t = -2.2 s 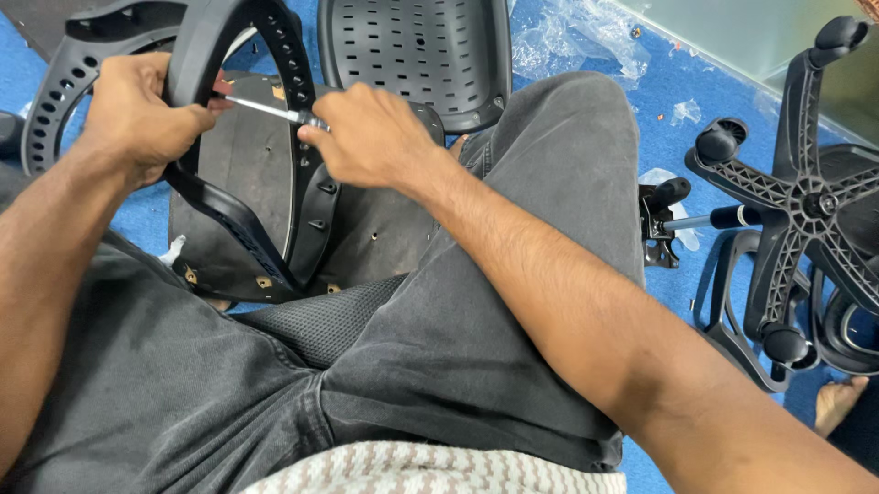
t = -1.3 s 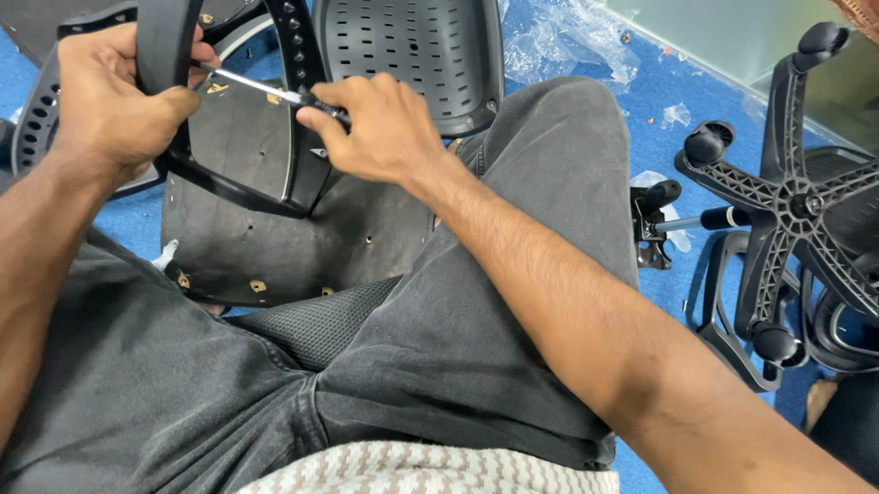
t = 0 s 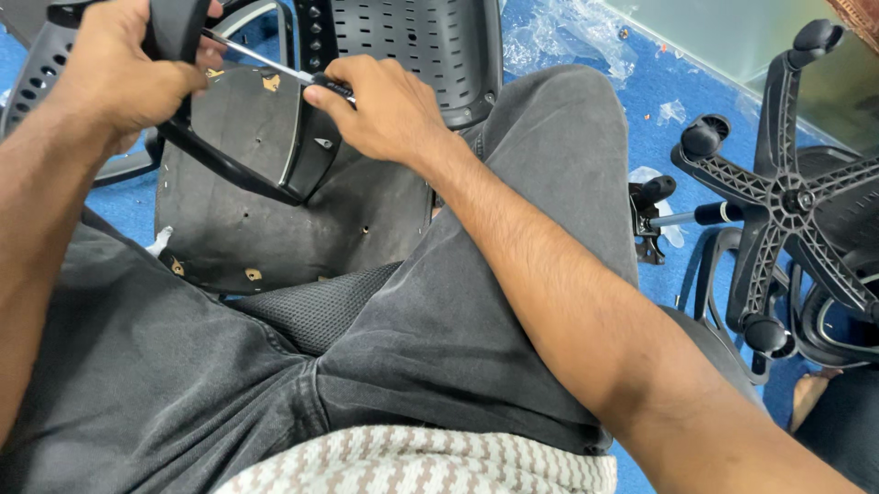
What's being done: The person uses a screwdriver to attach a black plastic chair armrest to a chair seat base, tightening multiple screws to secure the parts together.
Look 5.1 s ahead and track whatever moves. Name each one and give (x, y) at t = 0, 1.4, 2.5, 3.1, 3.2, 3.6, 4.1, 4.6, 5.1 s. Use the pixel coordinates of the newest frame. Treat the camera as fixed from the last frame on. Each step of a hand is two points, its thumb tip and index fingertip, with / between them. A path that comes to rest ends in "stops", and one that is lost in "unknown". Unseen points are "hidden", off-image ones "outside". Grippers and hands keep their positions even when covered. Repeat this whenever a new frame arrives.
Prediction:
black plastic chair armrest: (240, 75) (265, 81) (282, 161) (275, 158) (270, 158) (263, 155) (277, 179) (304, 218) (284, 221)
black-handled screwdriver: (310, 78) (322, 85) (332, 128) (337, 120) (345, 109) (359, 94) (311, 104) (337, 134) (320, 152)
left hand: (219, 64)/(220, 22) (238, 83)/(221, 17) (265, 117)/(248, 118) (259, 112)/(214, 100) (248, 107)/(197, 92) (245, 97)/(220, 103) (247, 92)/(277, 129) (193, 208)/(215, 227) (203, 245)/(218, 255)
right hand: (311, 93)/(328, 87) (311, 92)/(332, 102) (337, 136)/(342, 138) (349, 127)/(360, 130) (353, 108)/(366, 134) (366, 82)/(354, 104) (274, 102)/(310, 145) (286, 126)/(313, 155) unknown

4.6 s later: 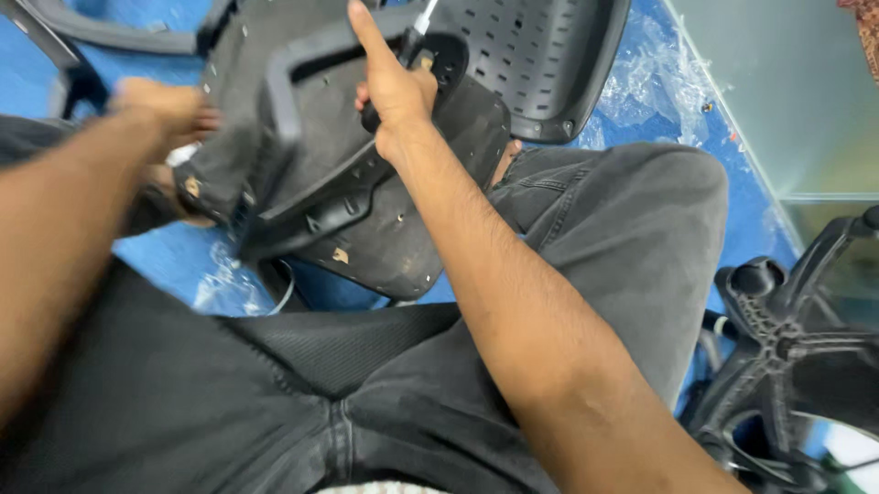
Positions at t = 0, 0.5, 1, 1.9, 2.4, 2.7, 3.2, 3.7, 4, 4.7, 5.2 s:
black plastic chair armrest: (336, 137) (313, 136) (287, 134) (353, 104) (417, 75) (421, 73) (404, 77) (400, 79) (393, 81) (386, 84) (359, 66)
black-handled screwdriver: (409, 48) (383, 64) (354, 81) outside outside outside outside outside outside outside (525, 12)
left hand: (202, 68)/(223, 101) (202, 112)/(217, 129) (222, 123)/(230, 130) (318, 7)/(339, 44) outside outside outside outside outside outside outside

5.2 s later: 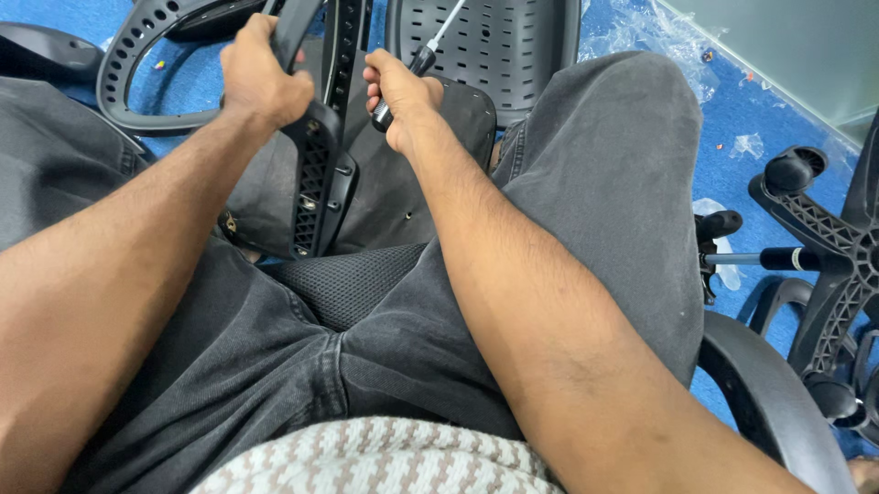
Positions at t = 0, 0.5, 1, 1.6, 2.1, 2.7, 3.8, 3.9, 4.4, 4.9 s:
black plastic chair armrest: (319, 123) (299, 120) (293, 121) (334, 61) (281, 67) (296, 174) (297, 166) (292, 163) (320, 81) (374, 86)
black-handled screwdriver: (424, 58) (416, 62) (405, 63) (441, 49) (372, 61) (377, 83) (383, 83) (382, 76) outside outside
left hand: (308, 68)/(284, 34) (262, 81)/(235, 49) (273, 57)/(270, 78) (341, 119)/(338, 93) outside (291, 215)/(301, 175) (300, 156)/(263, 147) (293, 154)/(267, 150) (288, 55)/(289, 21) (293, 33)/outside
right hand: (371, 59)/(374, 70) (365, 66)/(368, 76) (359, 72)/(363, 86) (395, 40)/(401, 57) (338, 78)/(340, 92) (344, 104)/(351, 113) (349, 99)/(354, 109) (345, 90)/(350, 101) outside outside

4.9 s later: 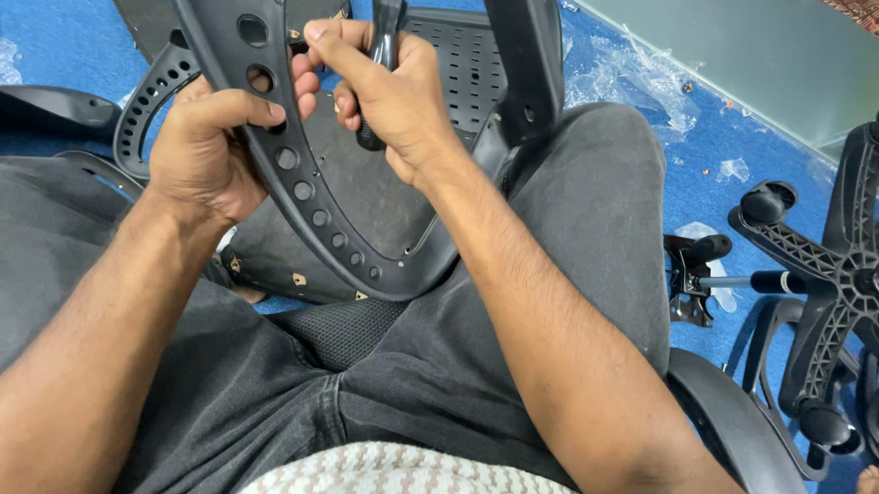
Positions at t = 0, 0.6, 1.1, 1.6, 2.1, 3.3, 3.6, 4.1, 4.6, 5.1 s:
black plastic chair armrest: (357, 151) (376, 146) (382, 147) (384, 148) (370, 142) (341, 133) (343, 144) (343, 145) (353, 130) (345, 163)
black-handled screwdriver: (385, 48) (387, 33) (383, 34) (381, 37) (401, 29) (399, 104) (395, 132) (381, 140) (391, 133) (381, 199)
left hand: (274, 112)/(293, 60) (288, 126)/(308, 74) (281, 141)/(301, 64) (290, 142)/(310, 75) (288, 158)/(298, 86) (311, 157)/(310, 142) (333, 175)/(333, 152) (324, 197)/(324, 150) (355, 212)/(344, 151) (343, 225)/(334, 168)
right hand: (323, 36)/(311, 40) (317, 19)/(316, 40) (301, 11)/(316, 40) (299, 14)/(316, 44) (313, 37)/(324, 35) (347, 119)/(340, 111) (357, 137)/(348, 128) (346, 140)/(344, 135) (359, 157)/(347, 146) (363, 177)/(358, 169)

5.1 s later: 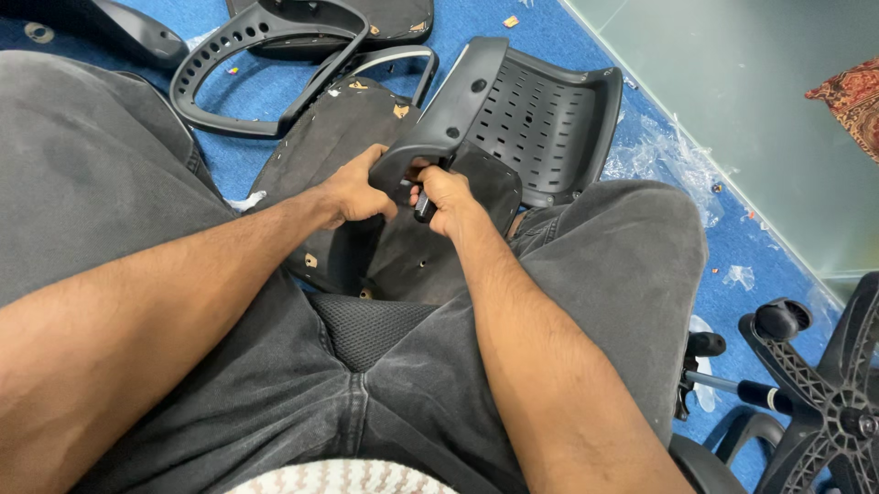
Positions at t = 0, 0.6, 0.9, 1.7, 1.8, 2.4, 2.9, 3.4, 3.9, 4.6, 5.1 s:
black plastic chair armrest: (412, 158) (402, 175) (395, 174) (399, 173) (400, 172) (398, 160) (397, 166) (398, 158) (401, 162) (400, 155) (399, 154)
black-handled screwdriver: (429, 200) (421, 211) (415, 221) (411, 210) (413, 209) (409, 210) (398, 214) (430, 208) (435, 197) (444, 188) (444, 188)
left hand: (393, 215)/(398, 159) (393, 196)/(368, 176) (386, 197)/(359, 175) (389, 196)/(361, 173) (385, 189)/(362, 168) (375, 176)/(358, 157) (378, 187)/(356, 170) (360, 179)/(350, 163) (356, 180)/(357, 163) stops
right hand: (418, 175)/(415, 167) (406, 188)/(402, 184) (385, 192)/(387, 191) (390, 182)/(388, 184) (390, 180)/(389, 180) (384, 185)/(381, 191) (380, 193)/(383, 194) (396, 180)/(401, 199) (426, 199)/(434, 210) (437, 189)/(441, 200) (437, 187)/(442, 203)

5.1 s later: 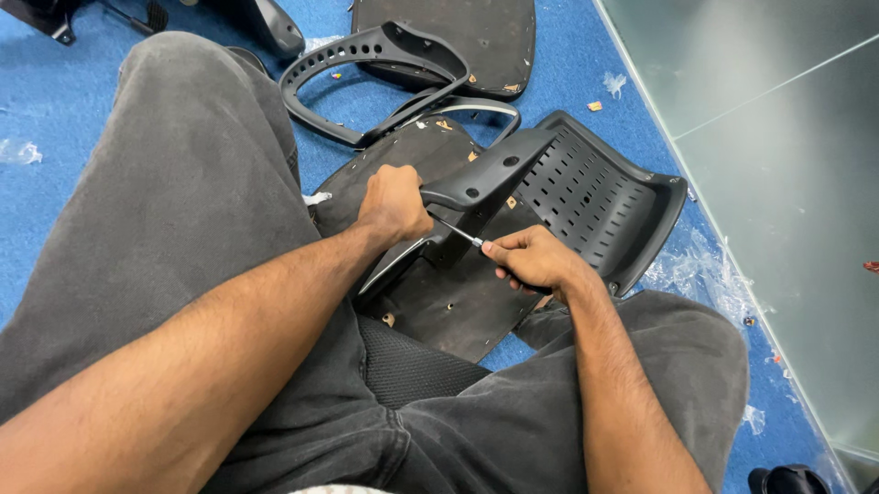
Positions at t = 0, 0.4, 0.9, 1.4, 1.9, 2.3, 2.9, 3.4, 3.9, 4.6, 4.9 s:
black plastic chair armrest: (456, 203) (456, 201) (458, 201) (455, 201) (464, 216) (462, 209) (454, 200) (446, 202) (445, 199) (411, 181) (421, 186)
black-handled screwdriver: (489, 248) (490, 247) (491, 249) (490, 250) (462, 249) (470, 245) (480, 248) (480, 249) (476, 243) (483, 235) (475, 232)
left hand: (410, 214)/(415, 201) (411, 215)/(414, 198) (413, 214)/(416, 196) (410, 213)/(417, 188) (424, 222)/(429, 194) (420, 215)/(419, 198) (412, 206)/(412, 185) (410, 200)/(410, 169) (411, 194)/(410, 173) (396, 178)/(374, 159) (411, 181)/(390, 185)
right hand: (484, 246)/(482, 261) (484, 246)/(489, 268) (485, 247)/(489, 269) (487, 251)/(483, 255) (448, 241)/(457, 258) (463, 240)/(463, 258) (477, 246)/(470, 249) (476, 250)/(472, 248) (478, 245)/(471, 247) (485, 238)/(478, 250) (476, 235)/(469, 239)

